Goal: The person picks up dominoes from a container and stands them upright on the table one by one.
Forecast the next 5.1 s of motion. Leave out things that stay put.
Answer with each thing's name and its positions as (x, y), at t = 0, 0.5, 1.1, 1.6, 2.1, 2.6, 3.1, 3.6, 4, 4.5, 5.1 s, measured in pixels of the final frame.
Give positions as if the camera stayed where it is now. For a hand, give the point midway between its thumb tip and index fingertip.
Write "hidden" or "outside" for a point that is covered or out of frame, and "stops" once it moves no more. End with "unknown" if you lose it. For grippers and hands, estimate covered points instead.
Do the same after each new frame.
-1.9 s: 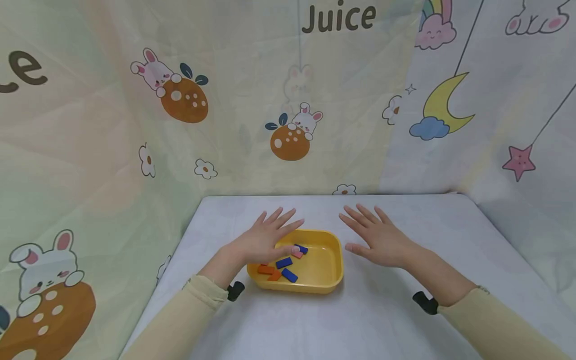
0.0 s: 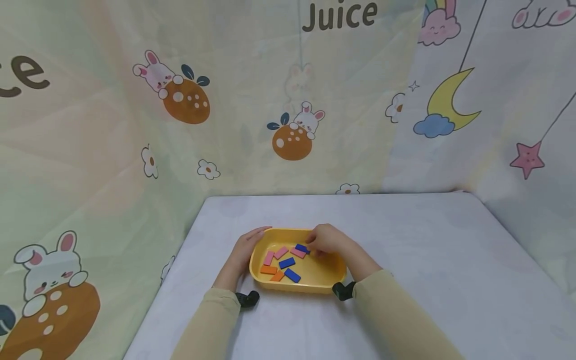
blue domino: (302, 248) (299, 249) (300, 251) (312, 232) (345, 225) (372, 235) (377, 246) stops
right hand: (308, 248) (304, 250) (304, 253) (316, 239) (347, 231) (373, 239) (380, 250) (378, 252) (378, 253) (376, 250) (367, 227)

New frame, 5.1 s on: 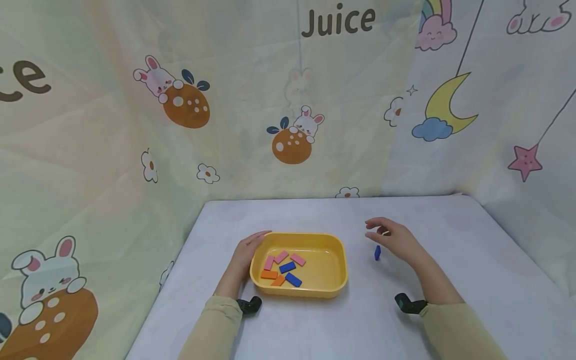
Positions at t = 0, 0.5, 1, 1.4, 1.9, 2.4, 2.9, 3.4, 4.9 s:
right hand: (367, 230) (341, 218) (308, 224) (289, 237) (281, 249) (281, 256) (283, 258) (284, 259) (279, 258)

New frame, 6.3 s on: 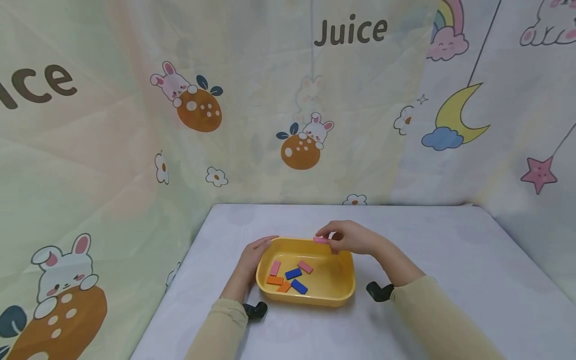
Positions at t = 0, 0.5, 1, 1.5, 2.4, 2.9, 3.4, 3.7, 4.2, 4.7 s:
pink domino: (321, 240) (355, 234) (387, 233) (405, 244) (402, 261) stops
right hand: (322, 244) (357, 240) (389, 240) (407, 250) (406, 265) (404, 266) (402, 261) (400, 245) (370, 231) (339, 229)

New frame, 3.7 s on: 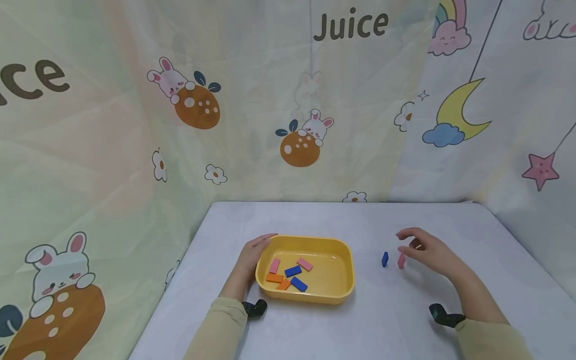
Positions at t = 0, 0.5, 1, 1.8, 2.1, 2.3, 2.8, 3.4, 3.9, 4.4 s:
right hand: (400, 243) (370, 229) (339, 227) (307, 244) (306, 254) (306, 259) (305, 266) (306, 268) (304, 265) (305, 261)

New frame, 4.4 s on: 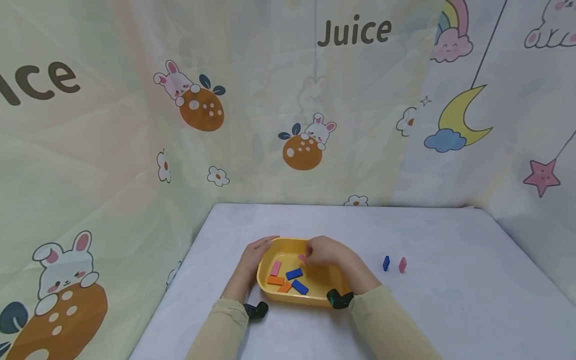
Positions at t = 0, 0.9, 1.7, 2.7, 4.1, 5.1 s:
pink domino: (303, 259) (316, 249) (354, 249) (419, 259) (419, 268) (419, 268)
right hand: (307, 263) (319, 256) (357, 255) (421, 262) (422, 272) (421, 270)

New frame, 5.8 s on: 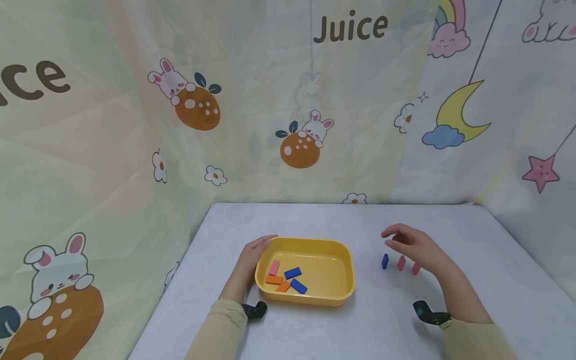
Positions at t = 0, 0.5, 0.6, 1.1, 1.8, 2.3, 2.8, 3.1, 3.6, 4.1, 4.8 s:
blue domino: (292, 273) (292, 273) (292, 273) (292, 273) (292, 273) (292, 273) (291, 273) (290, 273) (290, 270) (293, 260) (310, 247)
right hand: (387, 240) (336, 240) (328, 240) (305, 248) (296, 264) (295, 268) (295, 272) (295, 272) (296, 271) (297, 265) (314, 253)

